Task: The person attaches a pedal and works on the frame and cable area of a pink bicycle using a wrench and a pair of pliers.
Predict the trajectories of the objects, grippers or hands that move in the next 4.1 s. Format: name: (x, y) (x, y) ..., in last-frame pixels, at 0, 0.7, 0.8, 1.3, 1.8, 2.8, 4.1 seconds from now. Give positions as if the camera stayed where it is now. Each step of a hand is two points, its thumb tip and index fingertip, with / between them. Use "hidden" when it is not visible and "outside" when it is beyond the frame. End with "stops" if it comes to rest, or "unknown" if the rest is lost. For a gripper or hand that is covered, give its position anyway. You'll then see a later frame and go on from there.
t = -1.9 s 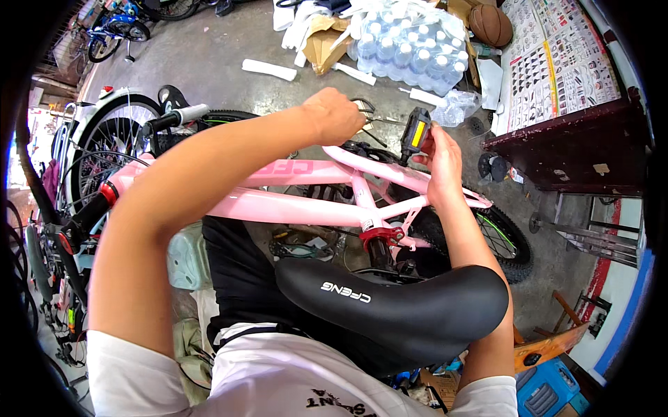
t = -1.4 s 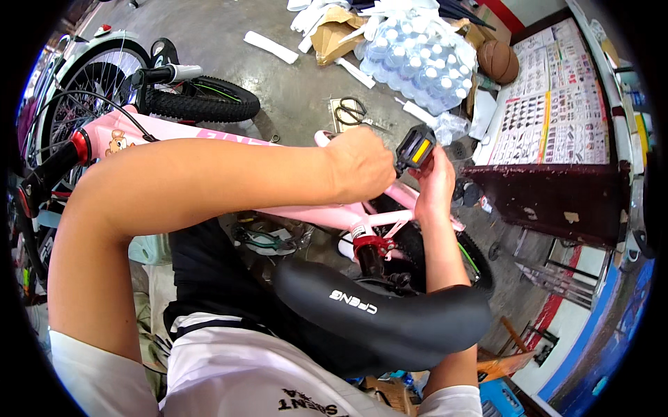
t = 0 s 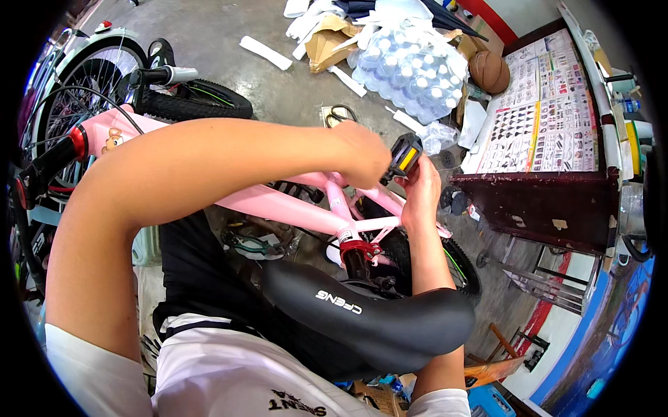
dark metal wrench: (372, 172) (362, 160) (369, 169) (365, 166) (361, 163) (368, 166) hidden
left hand: (356, 179)/(350, 173) (328, 150)/(329, 147) (334, 161)/(333, 156) (356, 186)/(352, 175) (334, 151)/(334, 146) (348, 155)/(351, 154) (355, 181)/(350, 176)

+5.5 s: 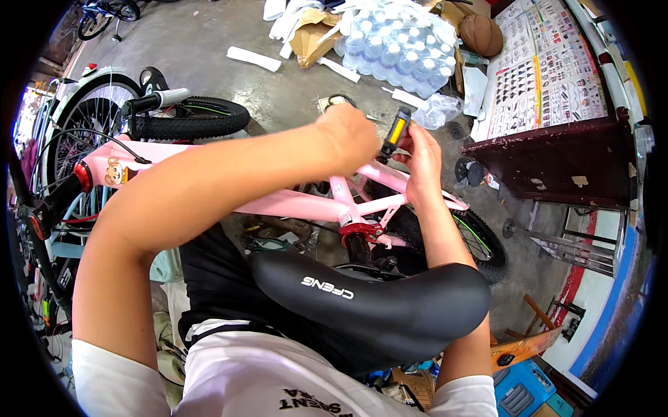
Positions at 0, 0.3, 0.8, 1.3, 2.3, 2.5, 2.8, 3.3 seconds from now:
dark metal wrench: hidden (365, 149) (373, 152) (360, 146) (374, 155) (361, 148) (355, 137) (370, 151)
left hand: (350, 154)/(346, 151) (336, 138)/(333, 137) (340, 162)/(337, 157) (340, 138)/(339, 136) (343, 158)/(337, 151) (336, 139)/(337, 136) (330, 131)/(338, 130) (334, 163)/(331, 157)

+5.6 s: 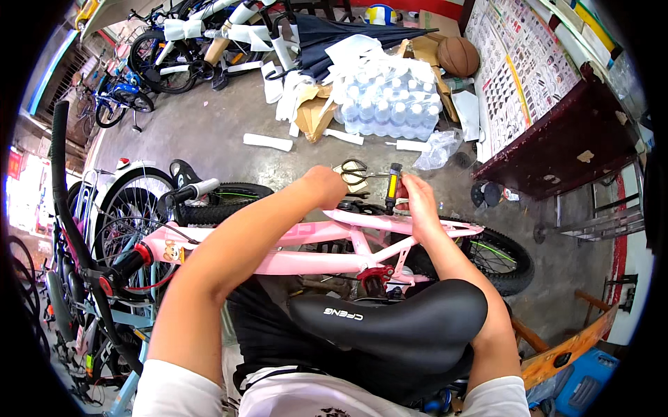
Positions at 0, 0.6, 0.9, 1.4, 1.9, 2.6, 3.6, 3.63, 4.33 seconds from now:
dark metal wrench: (357, 196) (369, 204) (376, 208) (364, 197) (373, 208) (377, 202) (373, 209) (373, 209) (361, 204)
left hand: (329, 201)/(329, 199) (357, 222)/(353, 222) (351, 216)/(346, 217) (338, 199)/(339, 195) (358, 225)/(346, 218) (361, 198)/(362, 198) (347, 223)/(340, 221) (347, 224)/(341, 221) (339, 200)/(338, 199)

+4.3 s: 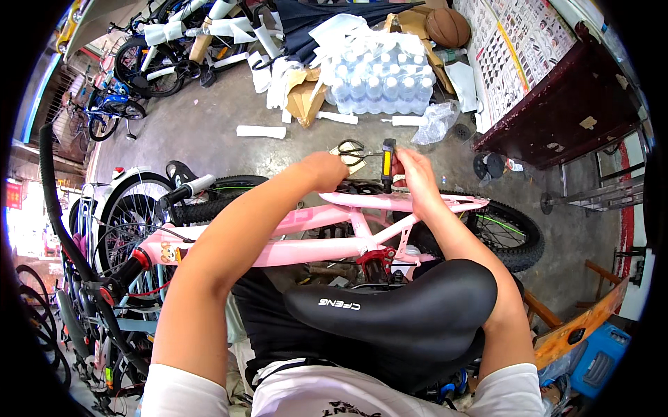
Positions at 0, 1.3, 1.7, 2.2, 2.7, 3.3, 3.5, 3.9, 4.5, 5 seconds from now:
dark metal wrench: (359, 185) (372, 190) (361, 182) (362, 189) (361, 188) (361, 187) (352, 173) (375, 187) (367, 187) (361, 188)
left hand: (336, 183)/(335, 181) (356, 201)/(349, 201) (331, 179)/(334, 178) (338, 200)/(331, 204) (363, 206)/(350, 204) (338, 187)/(338, 185) (327, 183)/(327, 182) (343, 197)/(340, 197) (369, 209)/(359, 201) (326, 189)/(323, 188)

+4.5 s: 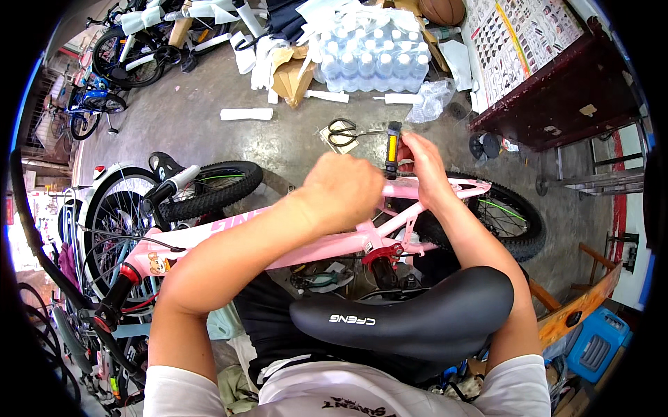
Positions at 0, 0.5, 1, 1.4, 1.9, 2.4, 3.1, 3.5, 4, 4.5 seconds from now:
left hand: (369, 196)/(357, 187) (320, 174)/(317, 173) (370, 200)/(366, 194) (376, 201)/(373, 191) (346, 177)/(341, 173) (332, 184)/(327, 182) (397, 196)/(382, 182) (389, 202)/(381, 181) (332, 167)/(338, 164) (327, 182)/(324, 178)

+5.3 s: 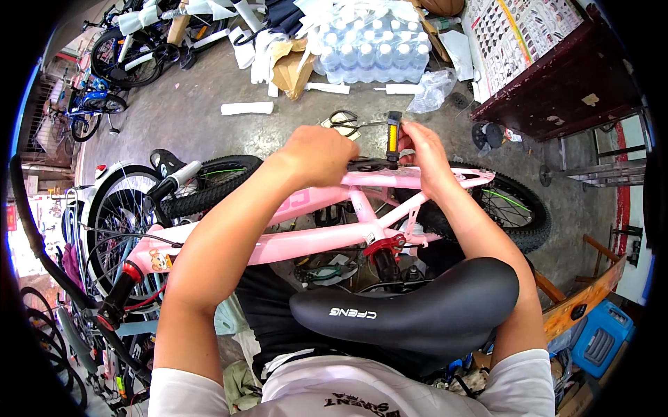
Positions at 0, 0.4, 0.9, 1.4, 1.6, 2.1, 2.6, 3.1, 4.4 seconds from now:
left hand: (350, 170)/(347, 162) (326, 155)/(329, 153) (380, 187)/(372, 180) (401, 202)/(390, 189) (374, 188)/(369, 175) (329, 159)/(332, 157) (324, 173)/(321, 167) (339, 182)/(327, 176) (346, 183)/(349, 166)

